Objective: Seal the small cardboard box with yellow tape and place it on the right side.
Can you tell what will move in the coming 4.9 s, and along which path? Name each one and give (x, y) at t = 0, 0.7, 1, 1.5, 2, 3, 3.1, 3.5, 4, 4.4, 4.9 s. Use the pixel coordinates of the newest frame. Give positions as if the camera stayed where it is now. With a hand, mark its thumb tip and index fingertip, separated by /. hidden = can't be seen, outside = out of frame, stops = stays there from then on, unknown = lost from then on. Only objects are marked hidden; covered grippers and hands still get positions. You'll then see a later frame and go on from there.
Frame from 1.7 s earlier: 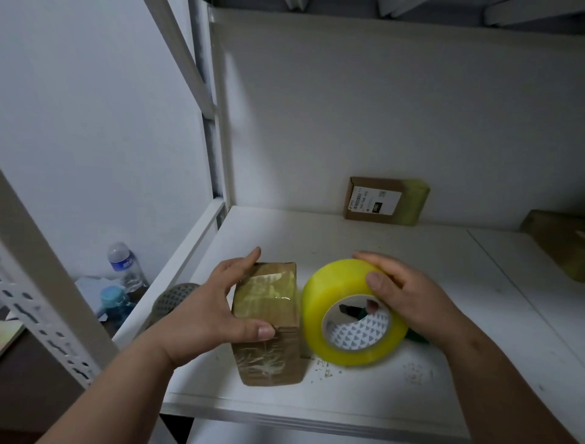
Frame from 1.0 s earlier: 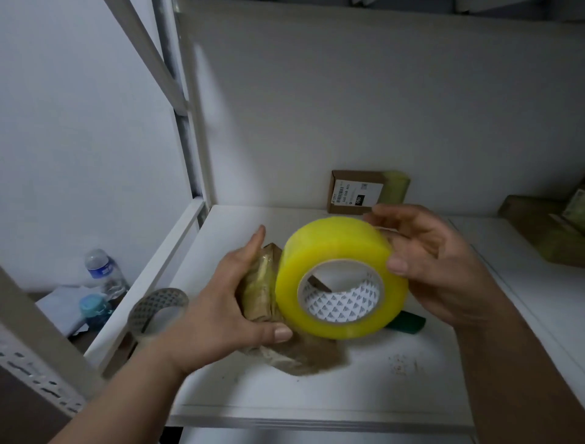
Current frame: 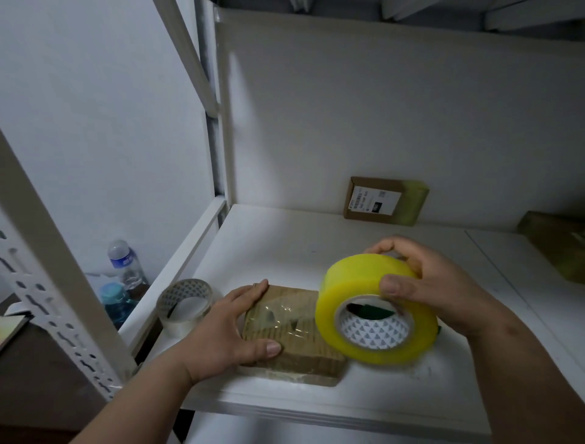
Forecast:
small taped cardboard box: (292, 334) (316, 333) (309, 330) (321, 295) (315, 258) (318, 242) (319, 242) (311, 246) (313, 253) stops
yellow tape roll: (376, 311) (398, 350) (403, 352) (385, 349) (343, 337) (322, 322) (318, 321) (312, 326) stops
green utility knife: (373, 312) (373, 312) (373, 312) (373, 312) (373, 312) (373, 312) (373, 312) (373, 312) (373, 312) (382, 311) (391, 275)
left hand: (281, 350)/(269, 277) (286, 346)/(293, 290) (288, 340)/(287, 305) (317, 337)/(308, 294) (296, 288)/(304, 250) (292, 262)/(305, 231) (290, 261)/(301, 230) (284, 268)/(290, 239) (284, 261)/(276, 259) (310, 269)/(304, 289) (311, 279)/(309, 293)
right hand: (394, 287)/(366, 255) (369, 296)/(374, 306) (384, 295)/(378, 309) (385, 318)/(370, 302) (346, 300)/(341, 292) (326, 299)/(326, 275) (321, 300)/(324, 274) (308, 321)/(319, 281) (311, 326)/(326, 285) (385, 319)/(385, 286) (395, 280)/(386, 263)

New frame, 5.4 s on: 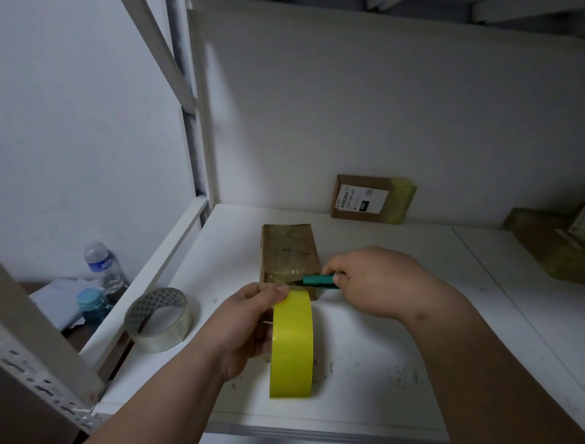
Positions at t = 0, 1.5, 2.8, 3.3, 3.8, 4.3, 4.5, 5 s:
yellow tape roll: (292, 343) (267, 351) (263, 382) (247, 402) outside outside outside outside
green utility knife: (329, 281) (365, 318) (382, 329) stops
left hand: (289, 290)/(290, 294) (271, 305)/(284, 293) (269, 333)/(286, 313) (271, 353)/(280, 332) (218, 437)/(218, 407) (197, 411)/outside (196, 399)/(188, 440) (198, 399)/outside
right hand: (335, 270)/(319, 272) (375, 315)/(359, 301) (283, 308)/(291, 328) (283, 318)/(294, 337) (230, 358)/(235, 367) (201, 387)/(210, 388) (201, 388)/(227, 351) (235, 355)/(227, 350)

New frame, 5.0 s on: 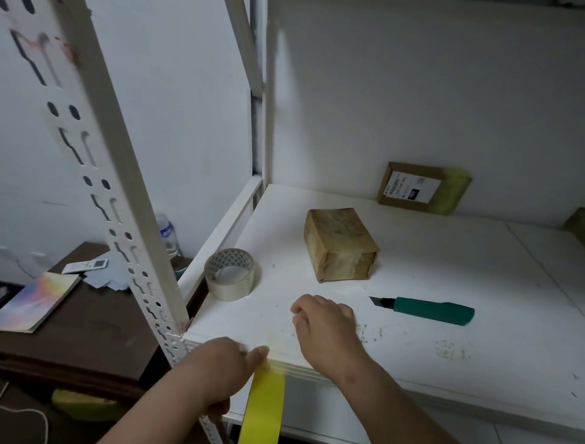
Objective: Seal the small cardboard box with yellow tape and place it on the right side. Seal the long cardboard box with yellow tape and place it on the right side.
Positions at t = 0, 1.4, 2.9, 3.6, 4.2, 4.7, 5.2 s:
small taped cardboard box: (340, 244) (339, 241) outside outside outside stops
left hand: (266, 340)/(241, 375) (353, 257)/(330, 225) outside outside outside/(574, 234) (428, 223)/(410, 209) (418, 215)/(402, 203)
right hand: (298, 308)/(289, 305) (362, 263)/(368, 234) outside outside outside (483, 225)/(498, 240) (468, 218)/(473, 220)

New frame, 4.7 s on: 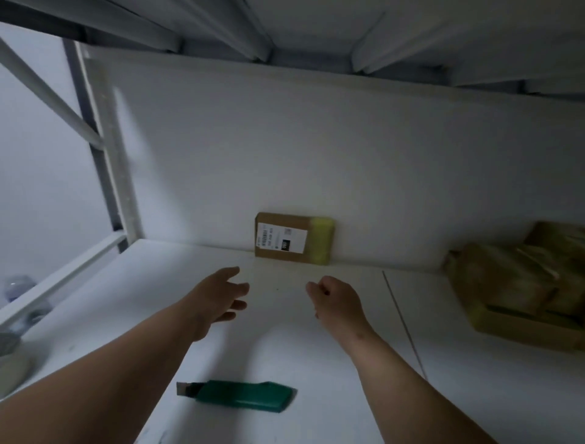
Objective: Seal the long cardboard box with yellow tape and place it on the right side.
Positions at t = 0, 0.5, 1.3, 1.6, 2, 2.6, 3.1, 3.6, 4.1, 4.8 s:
long cardboard box with white label: (293, 238) (293, 238) (293, 238) (296, 240) (270, 266) (183, 316) (116, 365) (100, 386) (114, 378) (120, 370)
left hand: (249, 285)/(242, 268) (247, 275)/(241, 260) (267, 250)/(267, 241) (264, 234)/(253, 226) (228, 230)/(227, 241) (108, 281)/(120, 277) (48, 290)/(67, 285) (58, 440)/(83, 360) (77, 437)/(90, 351) (64, 396)/(95, 345)
right hand: (309, 283)/(320, 301) (310, 273)/(308, 276) (327, 253)/(339, 234) (327, 246)/(341, 231) (314, 252)/(310, 263) (246, 322)/(255, 312) (162, 391)/(173, 370) (101, 426)/(156, 385) (75, 438)/(145, 373) (130, 393)/(129, 373)

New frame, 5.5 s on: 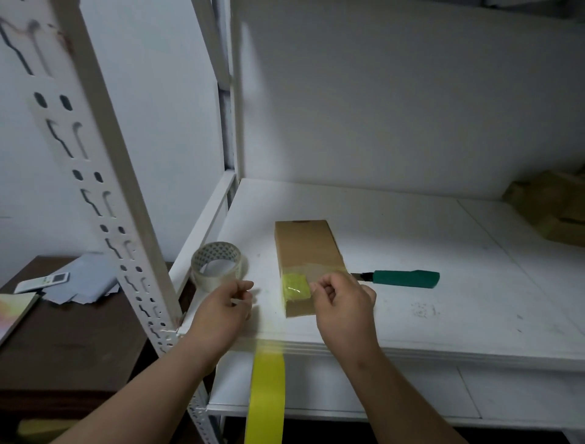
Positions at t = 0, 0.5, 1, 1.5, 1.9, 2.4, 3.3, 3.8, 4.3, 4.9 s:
yellow tape roll: (266, 398) (266, 398) (265, 408) (264, 408) (264, 410) (284, 398) (354, 386) (371, 371) (384, 364) (389, 361)
left hand: (246, 295)/(254, 284) (248, 338)/(250, 343) (267, 353)/(260, 362) (265, 360)/(277, 357) (277, 355)/(278, 357) (285, 350)/(298, 342) (347, 331)/(357, 317) (356, 317)/(359, 298) (364, 311)/(361, 290) (368, 309)/(367, 289)
right hand: (315, 281)/(316, 295) (308, 313)/(294, 310) (297, 334)/(297, 352) (321, 344)/(304, 345) (316, 339)/(306, 344) (325, 340)/(314, 326) (391, 347)/(376, 315) (402, 341)/(396, 298) (398, 327)/(401, 303) (405, 320)/(406, 315)

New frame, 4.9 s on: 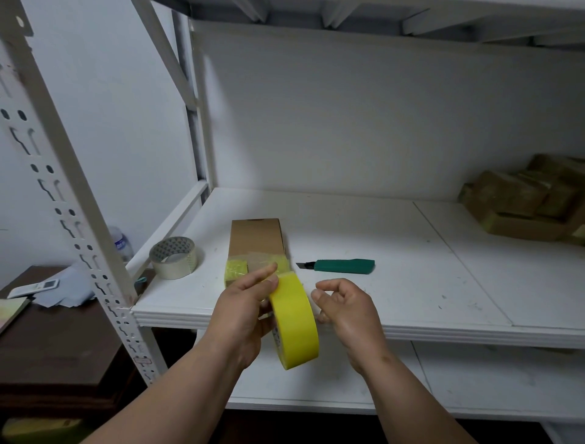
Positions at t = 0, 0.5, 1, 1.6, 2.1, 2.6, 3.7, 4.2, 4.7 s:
yellow tape roll: (294, 320) (296, 317) (302, 334) (299, 322) (289, 282) (298, 248) (316, 254) (312, 252) (312, 250)
left hand: (278, 277)/(280, 262) (280, 270)/(284, 258) (260, 282)/(262, 273) (239, 282)/(242, 282) (246, 240)/(239, 249) (251, 215)/(248, 223) (225, 250)/(222, 260) (225, 257)/(220, 266) (224, 267)/(223, 264)
right hand: (313, 288)/(314, 284) (284, 298)/(281, 281) (293, 313)/(284, 301) (273, 304)/(272, 292) (276, 259)/(277, 256) (305, 241)/(305, 248) (290, 240)/(292, 238) (284, 237)/(284, 236) (283, 237)/(285, 238)

